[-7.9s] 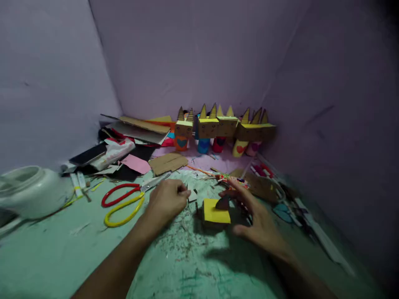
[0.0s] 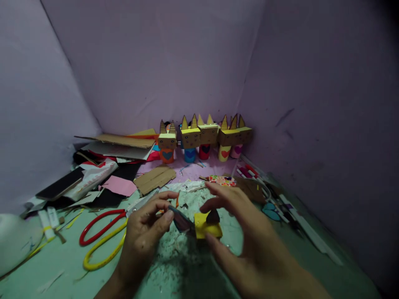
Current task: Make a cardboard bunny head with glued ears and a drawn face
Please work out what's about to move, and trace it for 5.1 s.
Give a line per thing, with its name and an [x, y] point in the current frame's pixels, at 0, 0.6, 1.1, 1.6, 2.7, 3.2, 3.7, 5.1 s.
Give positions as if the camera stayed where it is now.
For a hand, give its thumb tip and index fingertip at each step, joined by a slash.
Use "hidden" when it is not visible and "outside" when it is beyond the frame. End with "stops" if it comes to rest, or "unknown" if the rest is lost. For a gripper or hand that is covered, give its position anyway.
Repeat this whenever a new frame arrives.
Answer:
pointed cardboard ear with blue edge: [181, 220] [198, 212] [199, 221] [196, 261] outside [193, 245] [183, 219] [191, 212]
thin orange paper strip: [178, 200] [177, 194] [177, 189] [178, 230] outside [246, 297] hidden hidden
left hand: [171, 210]/[175, 216] [139, 194]/[129, 181] [176, 217]/[177, 201] [156, 217]/[156, 230] [184, 232]/[183, 236] [193, 242]/[191, 243] [184, 218]/[181, 215] [190, 212]/[194, 220]
right hand: [214, 231]/[206, 184] [200, 209]/[203, 179] [203, 217]/[206, 187] [202, 252]/[199, 219] outside [216, 244]/[213, 224] outside/[279, 269] [204, 241]/[205, 201]

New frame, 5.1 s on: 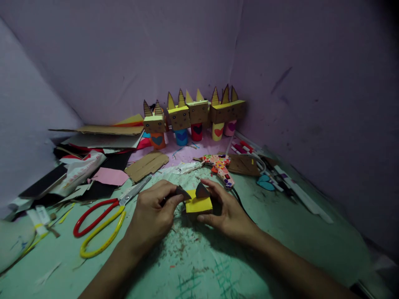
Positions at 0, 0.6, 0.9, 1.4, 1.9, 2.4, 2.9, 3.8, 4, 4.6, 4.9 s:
left hand: [180, 194]/[185, 201] [177, 195]/[182, 203] [179, 194]/[183, 202] [181, 194]/[186, 201] [184, 194]/[188, 203] [182, 195]/[186, 202] [181, 188]/[179, 189] [177, 193]/[173, 193] [176, 196]/[171, 198] [181, 194]/[175, 194] [183, 190]/[178, 191]

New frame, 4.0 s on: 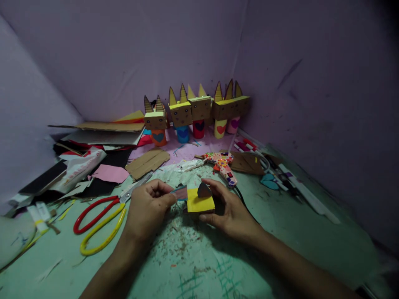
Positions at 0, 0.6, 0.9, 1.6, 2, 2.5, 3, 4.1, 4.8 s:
yellow-topped cardboard bunny head: [201, 203] [200, 204] [200, 204] [201, 205] [201, 206] [202, 205] [203, 206] [195, 210] [195, 211]
pointed cardboard ear with blue edge: [180, 194] [185, 194] [187, 191] [189, 194] [190, 196] [191, 191] [191, 191] [186, 195] [186, 196]
left hand: [178, 194]/[173, 196] [183, 192]/[177, 192] [185, 187]/[180, 189] [182, 192]/[194, 194] [182, 195]/[192, 196] [182, 198]/[188, 187] [189, 194]/[191, 202] [190, 224]/[187, 183] [192, 222]/[191, 202]
right hand: [199, 217]/[199, 181] [198, 219]/[198, 182] [197, 218]/[197, 181] [198, 218]/[198, 181] [198, 217]/[199, 182] [199, 216]/[200, 183] [198, 218]/[200, 183] [194, 219]/[196, 180] [203, 197]/[203, 197]

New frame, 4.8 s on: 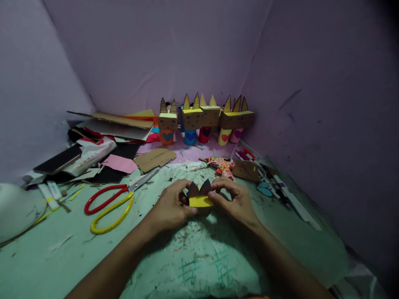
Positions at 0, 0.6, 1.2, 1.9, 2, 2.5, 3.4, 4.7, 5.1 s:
left hand: [197, 212]/[197, 196] [196, 214]/[198, 195] [196, 214]/[199, 195] [199, 204]/[199, 187] [198, 204]/[197, 185] [193, 190]/[195, 190] [192, 190]/[192, 197] [186, 191]/[187, 198] [186, 191]/[187, 200]
right hand: [209, 192]/[209, 192] [211, 190]/[209, 196] [214, 191]/[212, 197] [210, 194]/[210, 188] [204, 201]/[210, 178] [197, 214]/[198, 191] [197, 214]/[201, 196] [195, 212]/[197, 193] [195, 212]/[197, 194]

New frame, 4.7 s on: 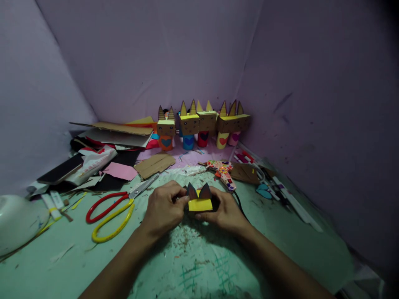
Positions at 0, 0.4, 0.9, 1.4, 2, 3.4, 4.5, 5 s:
left hand: [185, 197]/[186, 203] [185, 196]/[186, 206] [179, 197]/[183, 190] [192, 204]/[190, 186] [197, 218]/[199, 197] [204, 218]/[200, 202] [206, 219]/[203, 199] [193, 197]/[193, 198]
right hand: [194, 218]/[196, 198] [195, 217]/[196, 198] [196, 211]/[197, 195] [196, 213]/[196, 195] [209, 196]/[209, 193] [213, 196]/[214, 202] [201, 215]/[203, 180] [198, 217]/[197, 196]

